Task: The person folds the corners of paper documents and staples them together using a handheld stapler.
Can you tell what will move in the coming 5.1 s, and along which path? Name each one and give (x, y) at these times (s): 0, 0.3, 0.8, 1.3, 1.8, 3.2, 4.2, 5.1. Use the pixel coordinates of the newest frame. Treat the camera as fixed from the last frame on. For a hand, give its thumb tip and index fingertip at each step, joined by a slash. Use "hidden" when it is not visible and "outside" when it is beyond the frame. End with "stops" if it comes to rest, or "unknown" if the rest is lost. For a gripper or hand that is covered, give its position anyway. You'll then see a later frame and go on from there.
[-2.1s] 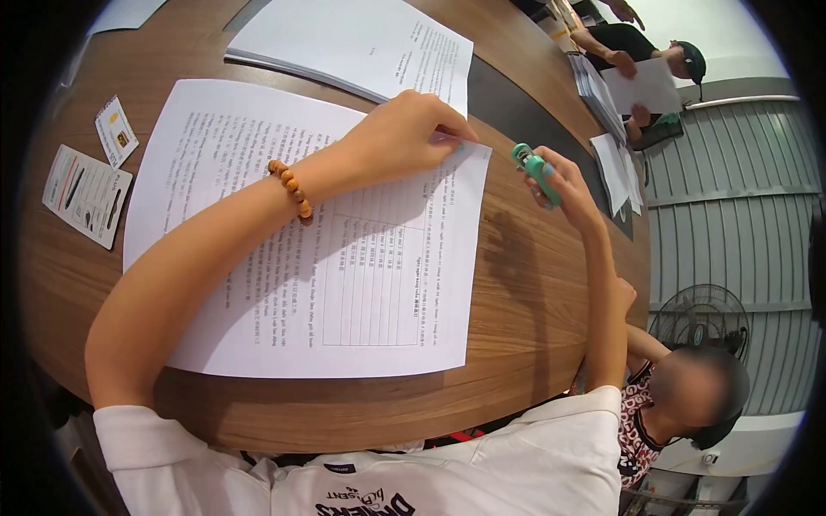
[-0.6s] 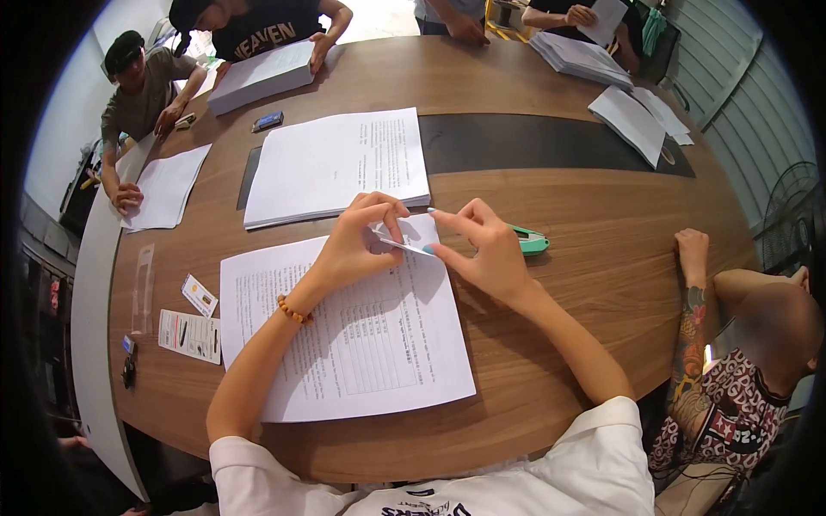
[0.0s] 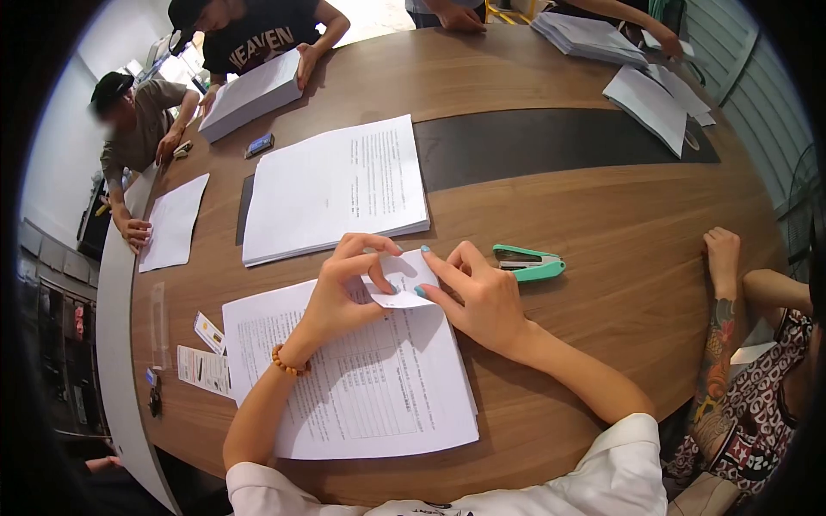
stapled printed document: (355, 365) (355, 364) (355, 364) (337, 339) (277, 139) (331, 184) stops
left hand: (391, 307)/(381, 298) (394, 308)/(383, 297) (388, 306)/(376, 295) (270, 225)/(265, 226) (327, 155)/(335, 155) (390, 274)/(402, 246) stops
right hand: (428, 283)/(428, 261) (428, 287)/(423, 269) (433, 279)/(431, 250) (425, 275)/(436, 244) (425, 274)/(434, 248) (447, 291)/(433, 259) unknown

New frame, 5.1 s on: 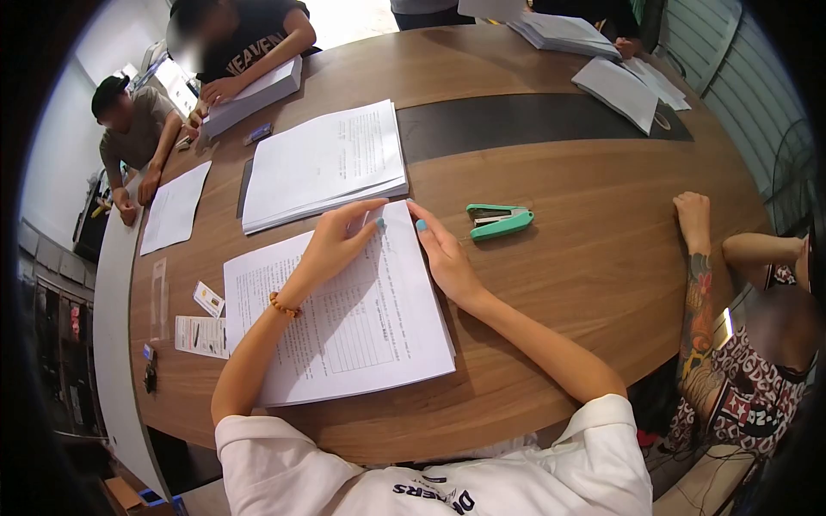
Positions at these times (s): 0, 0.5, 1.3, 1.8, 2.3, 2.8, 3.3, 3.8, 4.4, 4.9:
stapled printed document: (343, 310) (343, 310) (338, 312) (335, 310) (335, 310) (333, 311) (326, 311) (321, 312) (322, 313) (307, 320)
stack of printed forms: (343, 312) (343, 312) (343, 312) (343, 312) (341, 312) (340, 311) (336, 312) (332, 314) (331, 313) (318, 316)
left hand: (372, 229)/(382, 203) (374, 233)/(380, 203) (371, 236)/(365, 230) (372, 239)/(375, 204) (221, 258)/(229, 249) (180, 239)/(206, 212) (183, 242)/(210, 217) (179, 245)/(207, 210) (182, 331)/(212, 291) (189, 322)/(227, 287)
right hand: (421, 229)/(409, 205) (400, 251)/(400, 216) (396, 258)/(402, 212) (408, 234)/(415, 196) (411, 230)/(416, 200) (417, 131)/(395, 120) (435, 130)/(403, 111) (438, 139)/(421, 112) (446, 243)/(422, 210) (420, 251)/(404, 222)

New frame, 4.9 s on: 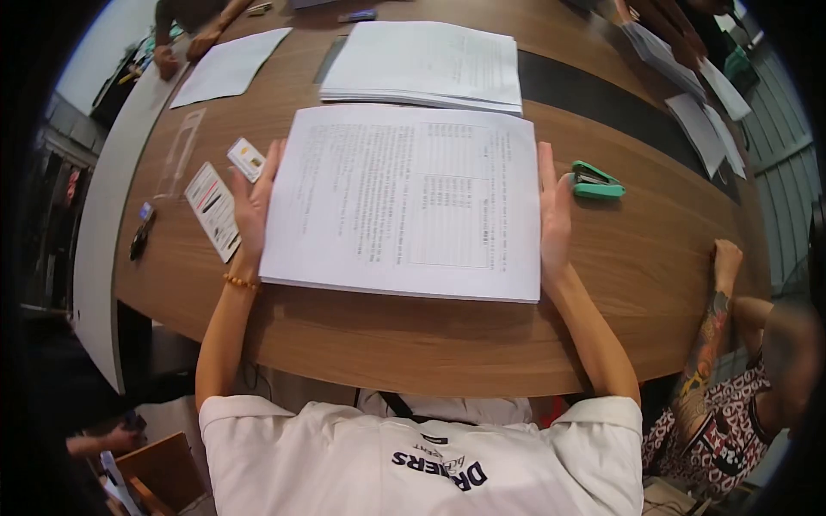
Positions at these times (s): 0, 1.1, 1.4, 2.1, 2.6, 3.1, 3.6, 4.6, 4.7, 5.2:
stapled printed document: (404, 200) (413, 193) (415, 197) (417, 195) (419, 201) stops
stack of printed forms: (404, 204) (412, 198) (414, 199) (416, 198) (421, 204) stops
left hand: (230, 167)/(286, 145) (298, 89)/(326, 98) (295, 93)/(317, 112) (296, 86)/(319, 107) (493, 117)/(496, 95) (490, 134)/(504, 112) (497, 138)/(510, 121) (489, 138)/(498, 132) (488, 139)/(500, 124) (485, 146)/(507, 135)
right hand: (569, 172)/(532, 143) (539, 100)/(510, 98) (535, 102)/(503, 114) (524, 105)/(503, 104) (554, 165)/(560, 142) (513, 160)/(534, 124) (516, 160)/(537, 122) (522, 158)/(544, 118) (520, 161)/(542, 121) (519, 165)/(528, 131)

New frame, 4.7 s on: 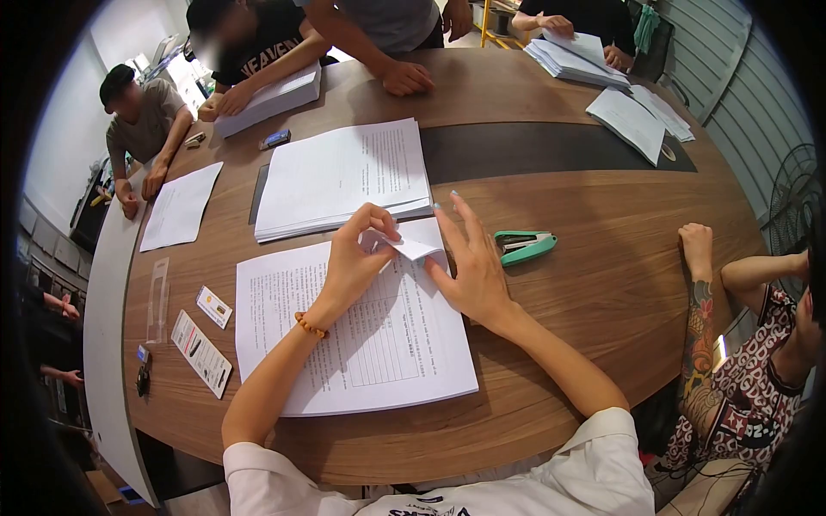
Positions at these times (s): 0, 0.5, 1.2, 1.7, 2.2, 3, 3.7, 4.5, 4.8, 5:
green stapler: (525, 246) (525, 246) (525, 246) (525, 246) (525, 246) (525, 246) (525, 246) (512, 230) (478, 213) (464, 211)
left hand: (395, 253)/(400, 236) (395, 259)/(410, 243) (398, 251)/(404, 239) (399, 254)/(405, 242) (396, 253)/(405, 242) (398, 248)/(405, 211) (399, 242)/(410, 213) stops
right hand: (430, 263)/(440, 215) (431, 265)/(431, 230) (430, 263)/(434, 224) (431, 264)/(432, 227) (431, 264)/(432, 230) (429, 253)/(434, 217) (435, 225)/(424, 216) (506, 245)/(497, 222) (467, 190)/(459, 212) (449, 198)/(450, 218)

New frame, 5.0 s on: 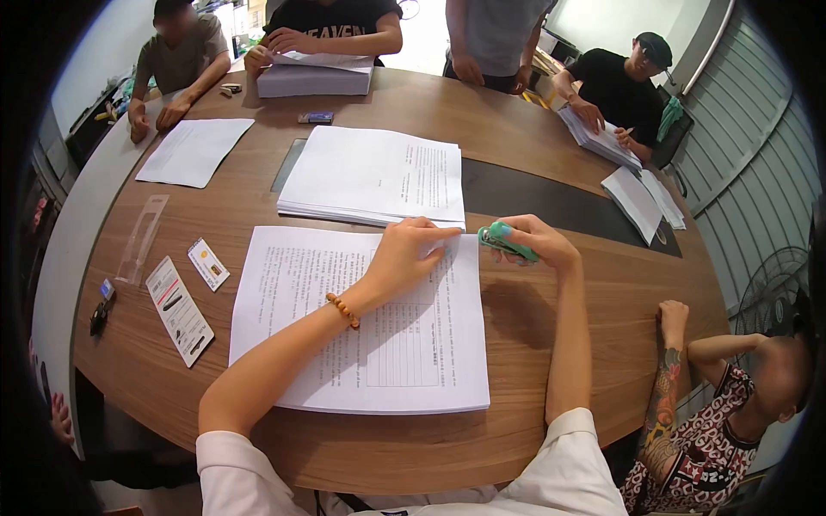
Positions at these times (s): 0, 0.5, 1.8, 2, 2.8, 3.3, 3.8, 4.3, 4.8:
green stapler: (506, 243) (504, 246) (494, 244) (495, 245) (491, 244) (523, 257) stops
stapled printed document: (363, 319) (360, 320) (367, 315) (367, 315) (364, 319) (360, 320) (364, 311) (361, 251) (360, 255)
left hand: (439, 253)/(458, 233) (436, 251)/(457, 231) (439, 252)/(458, 231) (439, 251)/(459, 231) (441, 253)/(459, 234) (439, 251)/(453, 226) (379, 237)/(379, 229) (363, 174)/(365, 163) (363, 181)/(366, 170)
right hand: (501, 227)/(489, 245) (487, 237)/(486, 253) (480, 243)/(482, 251) (480, 243)/(483, 251) (482, 253)/(486, 245) (518, 258)/(518, 243) (522, 251)/(521, 243) stops

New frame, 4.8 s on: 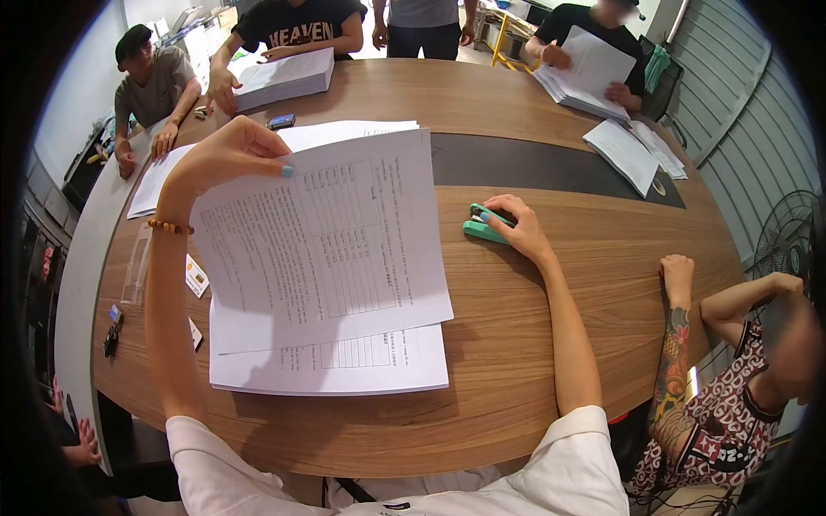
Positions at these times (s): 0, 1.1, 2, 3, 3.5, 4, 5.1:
stapled printed document: (323, 245) (346, 161) (340, 165) stops
left hand: (286, 176)/(294, 165) (323, 193)/(337, 191) (328, 199)/(322, 196) (349, 214)/(356, 206) (385, 228)/(386, 213) stops
right hand: (484, 217)/(485, 209) (487, 217)/(488, 208) (483, 219)/(485, 208) (487, 209)/(486, 206) (446, 218)/(434, 212) (443, 227)/(424, 219) (442, 207)/(417, 209)

